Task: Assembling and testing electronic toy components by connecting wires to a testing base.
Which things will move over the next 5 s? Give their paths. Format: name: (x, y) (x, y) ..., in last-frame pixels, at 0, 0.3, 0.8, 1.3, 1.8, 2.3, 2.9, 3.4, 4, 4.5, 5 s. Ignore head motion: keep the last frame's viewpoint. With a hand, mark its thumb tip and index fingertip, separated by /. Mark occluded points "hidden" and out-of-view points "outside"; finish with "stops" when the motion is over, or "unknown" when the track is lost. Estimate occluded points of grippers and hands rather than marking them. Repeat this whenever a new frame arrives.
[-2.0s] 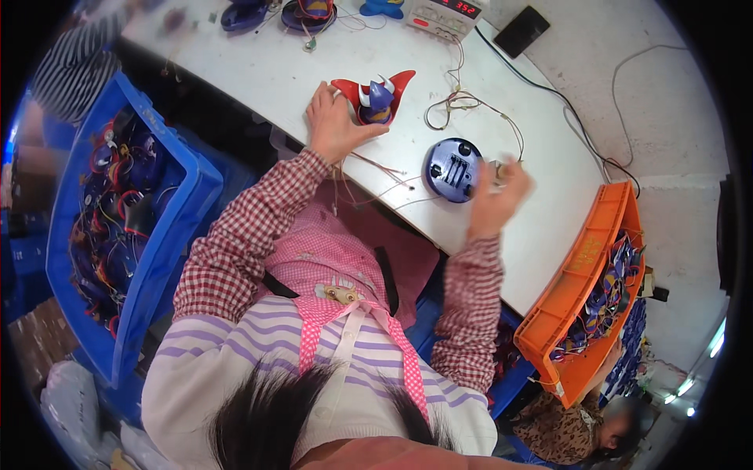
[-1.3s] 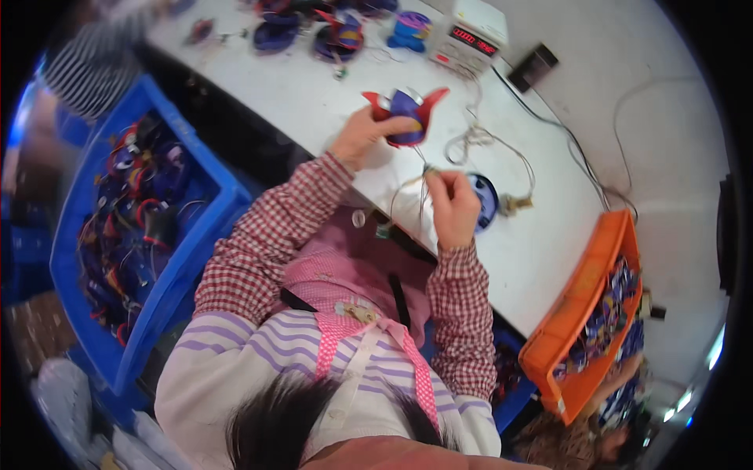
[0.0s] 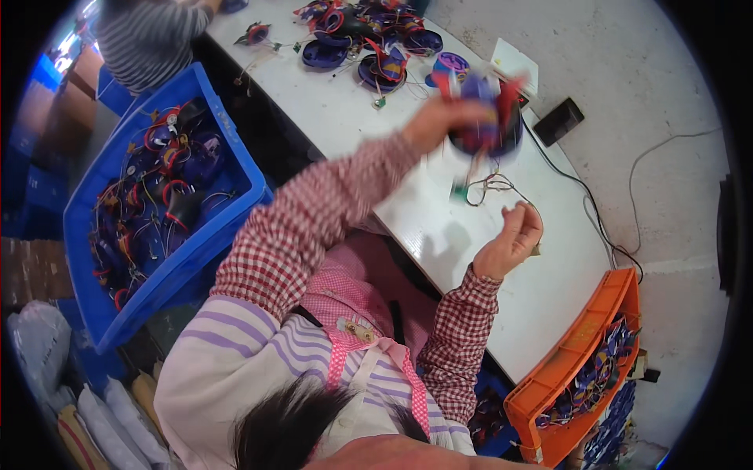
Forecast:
purple horned toy figure with red cape: (480, 103) outside hidden hidden hidden hidden hidden hidden hidden hidden hidden
round purple toy base: (489, 136) (322, 0) hidden hidden hidden hidden hidden hidden hidden hidden hidden
purple horned toy figure with red cape: hidden hidden hidden hidden (187, 206) (195, 202) (124, 228) (55, 233) (328, 86) (442, 163) (427, 156)
round purple toy base: hidden hidden hidden hidden hidden hidden (204, 229) (184, 165) (452, 203) (475, 245) (470, 244)
small circuit boards with colored wires: hidden hidden hidden hidden hidden hidden (147, 267) (103, 260) (343, 213) (418, 228) (428, 210)
left hand: (479, 117)/(485, 108) outside (281, 26)/(261, 34) (236, 40)/(228, 39) (145, 217)/(145, 205) (203, 216)/(180, 180) (122, 245)/(130, 210) (62, 260)/(55, 207) (303, 59)/(322, 24) (437, 179)/(437, 160) (404, 152)/(399, 136)
right hand: (509, 209)/(519, 205) (439, 218)/(452, 208) (444, 179)/(458, 169) (449, 328)/(448, 318) (319, 450)/(321, 456) (203, 178)/(200, 172) (205, 219)/(216, 203) (190, 162)/(199, 154) (475, 224)/(474, 227) (483, 260)/(482, 269) (516, 250)/(536, 248)

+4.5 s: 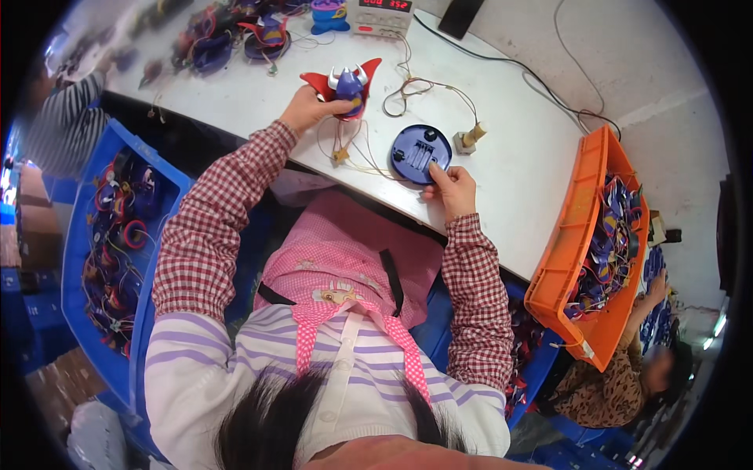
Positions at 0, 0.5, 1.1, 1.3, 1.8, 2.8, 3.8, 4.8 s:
wired test plug with taped handle: (469, 139) (469, 139) (445, 143) (441, 149) (428, 161) hidden (412, 135) (412, 135)
purple horned toy figure with red cape: (346, 89) (335, 91) stops
small circuit boards with colored wires: (341, 155) (344, 134) (344, 134) (344, 134) (344, 134) (353, 142) (340, 143) (355, 164)
left hand: (350, 107)/(347, 92) (314, 100)/(306, 89) (405, 139)/(397, 136) (405, 141)/(400, 137) (406, 146)/(402, 142) (348, 148)/(351, 140) (345, 155)/(346, 151) (344, 174)/(338, 163)
right hand: (435, 166)/(439, 176) (465, 143)/(488, 135) (438, 137)/(450, 137) (433, 148)/(447, 146) (419, 162)/(432, 155) (387, 159)/(391, 153) (375, 135)/(372, 126) (380, 176)/(375, 170)

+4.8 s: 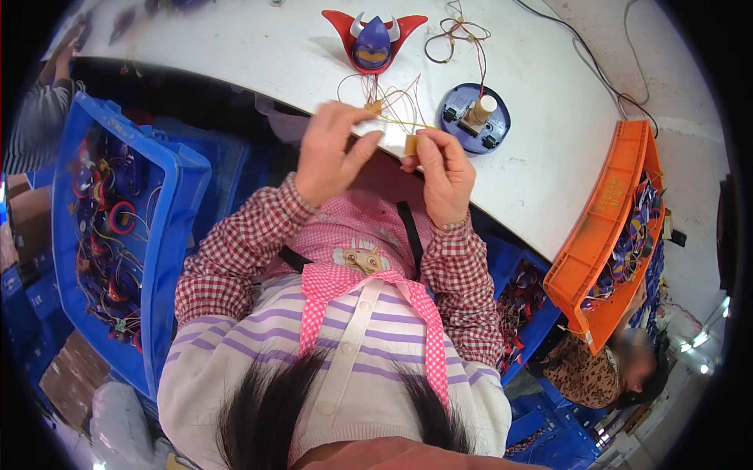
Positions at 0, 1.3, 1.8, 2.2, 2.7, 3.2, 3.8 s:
purple horned toy figure with red cape: (373, 43) (366, 45) (313, 16) (313, 30) (329, 35) stops
small circuit boards with colored wires: (402, 136) (397, 130) (399, 129) (396, 128) (397, 129) (410, 138) (425, 145)
left hand: (377, 136)/(370, 121) (335, 27)/(323, 36) outside/(280, 0) (260, 14)/(265, 23) (361, 76)/(364, 62) (345, 79)/(352, 67) (432, 77)/(420, 72)
right hand: (423, 143)/(416, 133) (413, 134)/(405, 127) (413, 137)/(407, 129) (411, 134)/(404, 129) (417, 134)/(408, 129) (425, 138)/(424, 122) (432, 148)/(440, 129)

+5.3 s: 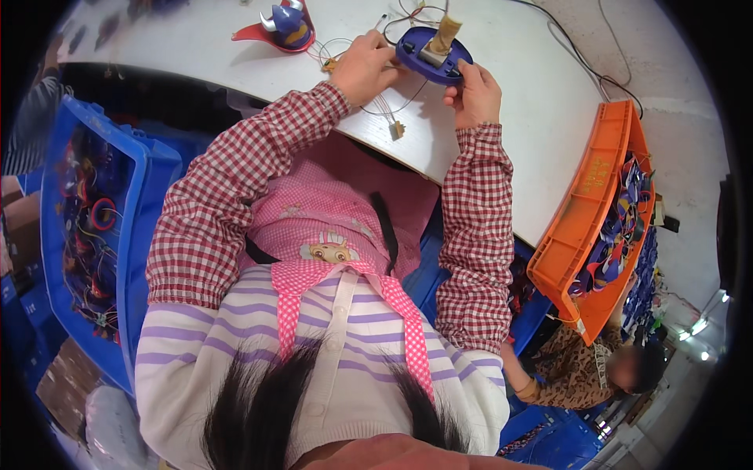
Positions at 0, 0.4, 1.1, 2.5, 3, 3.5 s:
wired test plug with taped handle: (441, 40) (475, 46) (443, 34) stops
round purple toy base: (434, 56) (464, 57) (441, 47) stops
small circuit boards with colored wires: (395, 127) (375, 134) (376, 129) (334, 143) (338, 141) (348, 126)
left hand: (396, 68)/(392, 64) (384, 90)/(375, 90) (360, 133)/(355, 119) (320, 150)/(321, 149) (320, 133)/(325, 125) (315, 71)/(318, 63)
right hand: (464, 63)/(463, 64) (483, 71)/(480, 72) (394, 116)/(399, 106) (331, 152)/(327, 151) (347, 138)/(342, 138) (361, 120)/(350, 124)

